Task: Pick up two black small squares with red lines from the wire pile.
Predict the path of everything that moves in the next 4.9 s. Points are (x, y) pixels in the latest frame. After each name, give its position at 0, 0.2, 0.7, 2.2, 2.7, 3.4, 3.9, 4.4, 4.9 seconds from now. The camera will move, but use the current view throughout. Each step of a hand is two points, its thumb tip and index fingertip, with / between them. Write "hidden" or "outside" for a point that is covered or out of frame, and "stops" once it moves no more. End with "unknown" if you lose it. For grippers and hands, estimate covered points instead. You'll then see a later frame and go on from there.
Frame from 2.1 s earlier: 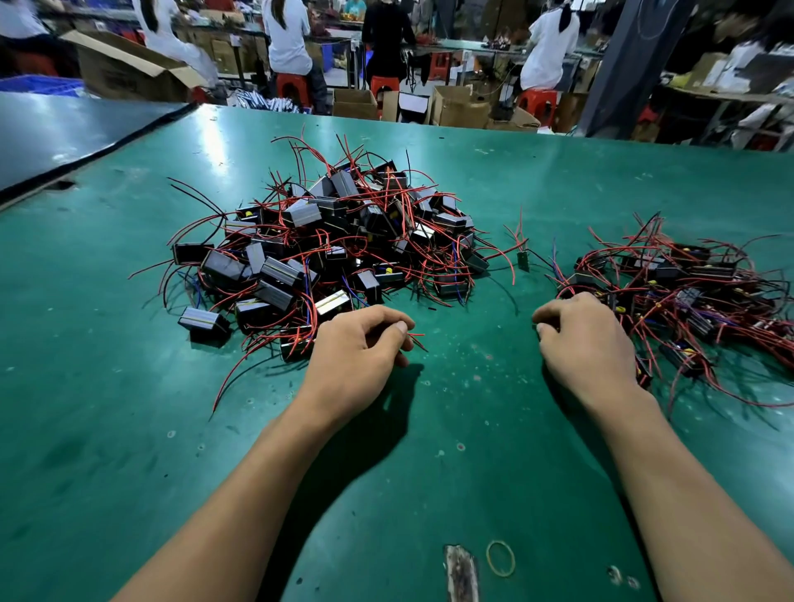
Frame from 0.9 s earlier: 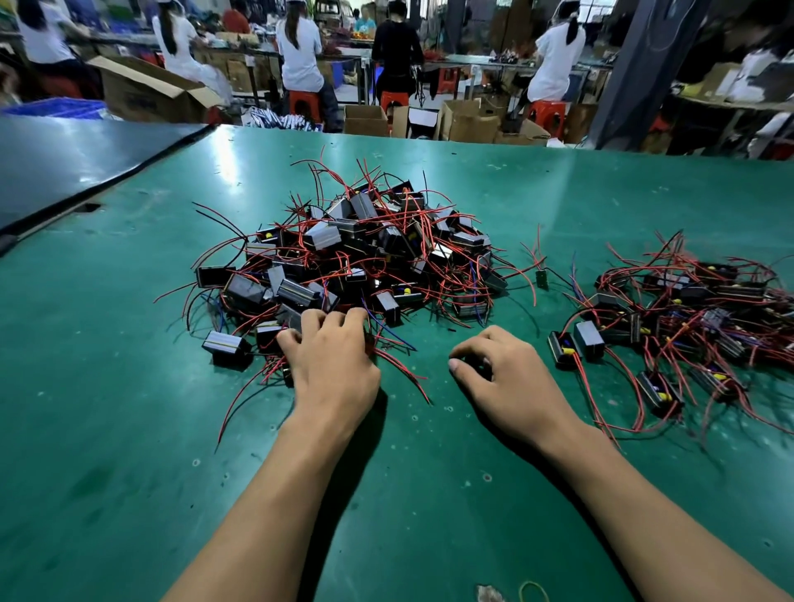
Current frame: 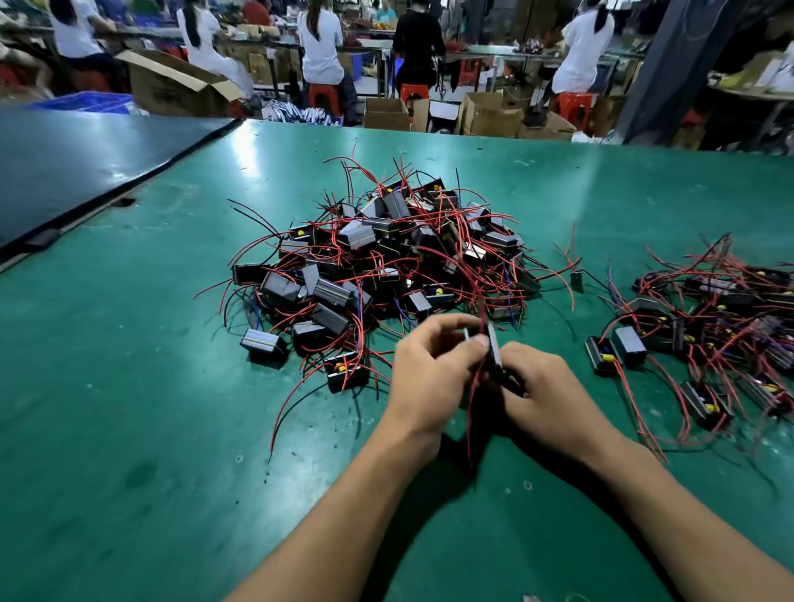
black module with red wires: (485, 349) (430, 306) (421, 312) (456, 364) (459, 375) (460, 363) hidden hidden hidden
black module with red wires: (345, 370) (345, 370) hidden (492, 375) (494, 380) (503, 369) (503, 369) (508, 399) (528, 420)
left hand: (476, 337)/(479, 322) (421, 298)/(422, 287) (418, 306)/(418, 297) (448, 338)/(447, 344) (454, 346)/(453, 355) (469, 378)/(485, 366) (472, 346)/(468, 341) (451, 347)/(442, 352) (485, 365)/(468, 342)
right hand: (474, 378)/(480, 388) (428, 382)/(427, 372) (453, 338)/(454, 345) (530, 339)/(516, 337) (538, 336)/(526, 346) (562, 349)/(569, 307) (534, 336)/(540, 349) (517, 389)/(512, 379) (516, 393)/(502, 383)

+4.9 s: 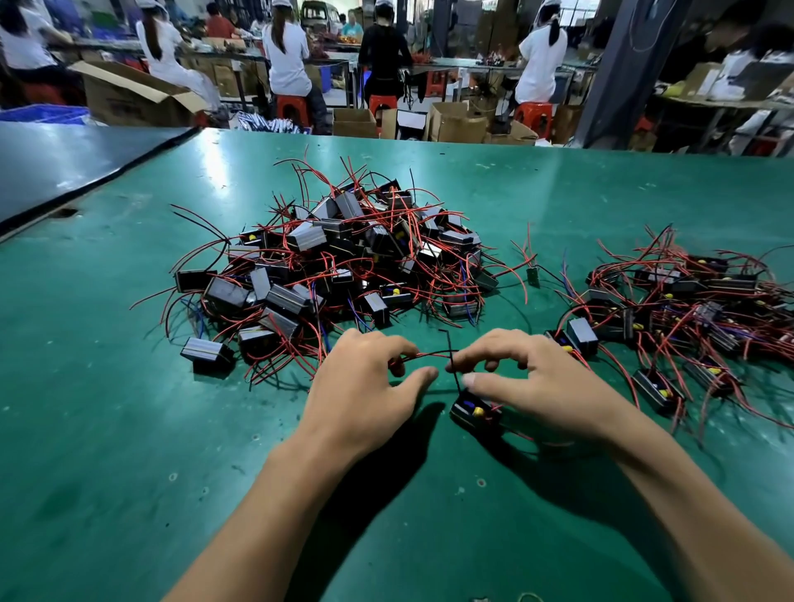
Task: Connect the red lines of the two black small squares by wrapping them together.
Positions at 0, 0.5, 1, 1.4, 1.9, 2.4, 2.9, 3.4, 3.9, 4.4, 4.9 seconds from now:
black module with red wires: (475, 413) (473, 408) (484, 381) (494, 359) (468, 400) (470, 403) (471, 402) (469, 405) (472, 403) (470, 403) (465, 408)
left hand: (434, 361)/(419, 338) (399, 338)/(403, 331) (420, 330)/(419, 332) (407, 329)/(426, 308) (419, 329)/(432, 314) (423, 332)/(435, 321) (439, 337)/(444, 332) (438, 340)/(441, 339) (438, 339)/(441, 341) (439, 342)/(441, 340) (442, 350)/(444, 349)
right hand: (467, 388)/(450, 377) (468, 396)/(460, 382) (440, 383)/(436, 343) (464, 356)/(460, 345) (438, 358)/(435, 355) (441, 354)/(438, 355) (444, 356)/(435, 355) (446, 341)/(446, 356) (460, 331)/(462, 351) (453, 345)/(448, 329) (457, 348)/(458, 352)

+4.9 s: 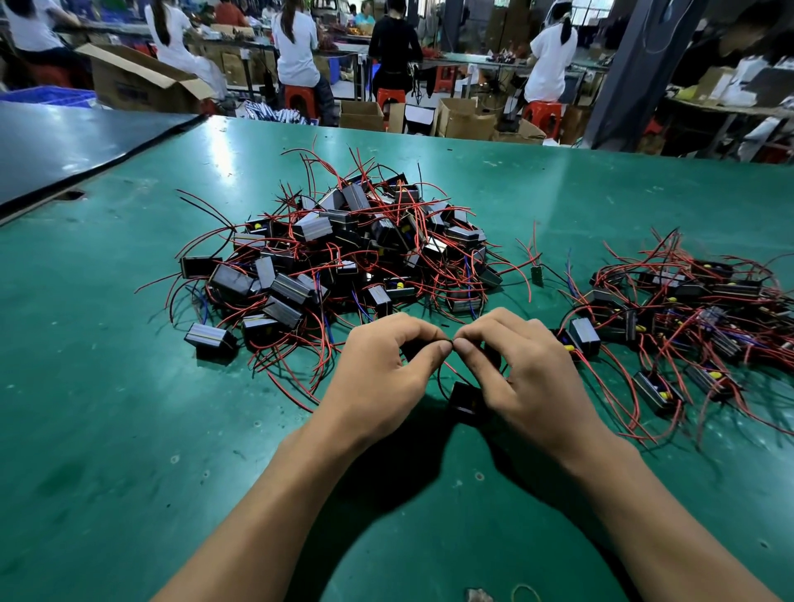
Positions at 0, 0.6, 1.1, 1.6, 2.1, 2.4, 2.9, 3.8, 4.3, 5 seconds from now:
black module with red wires: (466, 402) (473, 408) (467, 414) (464, 413) (454, 418) (454, 419) (450, 422) (445, 427) stops
right hand: (460, 342)/(460, 347) (461, 350)/(461, 348) (464, 342)/(461, 337) (462, 344)/(460, 340) (459, 345)/(455, 339) (461, 342)/(461, 348) (463, 342)/(463, 358) (458, 345)/(461, 364) (460, 344)/(462, 327) (457, 353)/(456, 365)

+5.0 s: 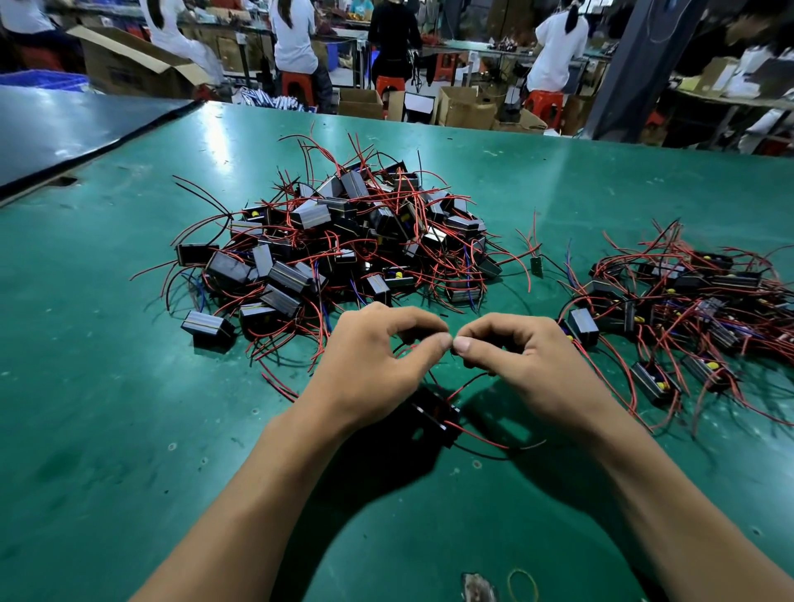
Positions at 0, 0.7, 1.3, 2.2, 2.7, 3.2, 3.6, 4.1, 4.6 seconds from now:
black module with red wires: (438, 416) (438, 417) (427, 417) (425, 421) (430, 428) (431, 429) (434, 440) (434, 446) (431, 451)
left hand: (441, 324)/(445, 323) (429, 352)/(428, 345) (404, 340)/(416, 338) (415, 333)/(417, 326) (416, 329)/(404, 316) (424, 331)/(408, 313) (437, 339)/(420, 322) (436, 345)/(419, 326) (437, 348)/(419, 333)
right hand: (454, 342)/(453, 354) (441, 362)/(438, 324) (429, 374)/(429, 327) (432, 387)/(418, 367) (435, 392)/(418, 374) (436, 395)/(421, 377) (463, 338)/(444, 327) (436, 333)/(431, 328) (439, 332)/(438, 352)

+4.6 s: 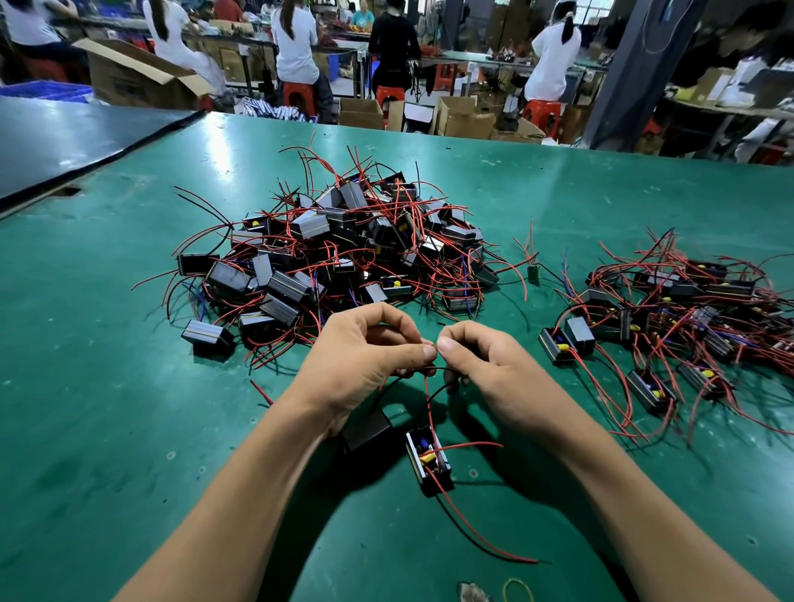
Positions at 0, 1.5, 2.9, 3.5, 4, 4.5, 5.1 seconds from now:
black module with red wires: (366, 431) (367, 429) (360, 428) (361, 429) (358, 427) (359, 430) (415, 377)
black module with red wires: (428, 459) (417, 467) (414, 464) (413, 474) (413, 464) (415, 466) (459, 408)
left hand: (434, 357)/(416, 341) (431, 364)/(432, 365) (422, 358)/(425, 364) (430, 368)/(433, 370) (424, 360)/(429, 364) (428, 364)/(428, 364) (410, 337)/(419, 337)
right hand: (436, 340)/(436, 360) (445, 360)/(431, 336) (436, 363)/(433, 360) (434, 353)/(443, 374) (436, 357)/(434, 347) (433, 351)/(438, 364) (523, 298)/(517, 307)

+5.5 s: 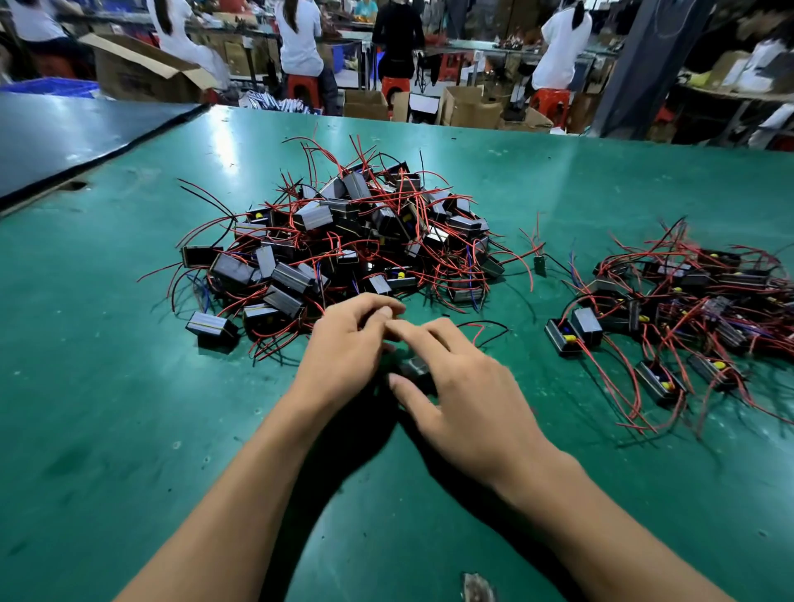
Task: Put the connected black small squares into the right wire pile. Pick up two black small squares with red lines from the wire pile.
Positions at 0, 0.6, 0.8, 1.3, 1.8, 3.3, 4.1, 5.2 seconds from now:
black module with red wires: (414, 371) (512, 349) (507, 359) (529, 343) (568, 314) (582, 288) stops
black module with red and blue wires: (378, 285) (378, 285) (378, 285) (378, 285) (378, 285) (378, 285) (378, 285) (418, 350)
left hand: (384, 309)/(404, 308) (367, 296)/(385, 299) (374, 300)/(390, 305) (365, 299)/(383, 308) (367, 302)/(383, 311) (373, 304)/(389, 313) (392, 323)/(399, 321) (391, 300)/(386, 313)
right hand: (387, 375)/(385, 330) (483, 331)/(494, 342) (468, 351)/(496, 346) (533, 356)/(520, 336) (565, 317)/(561, 281) (605, 270)/(641, 257) (421, 301)/(428, 295) (427, 343)/(432, 368)

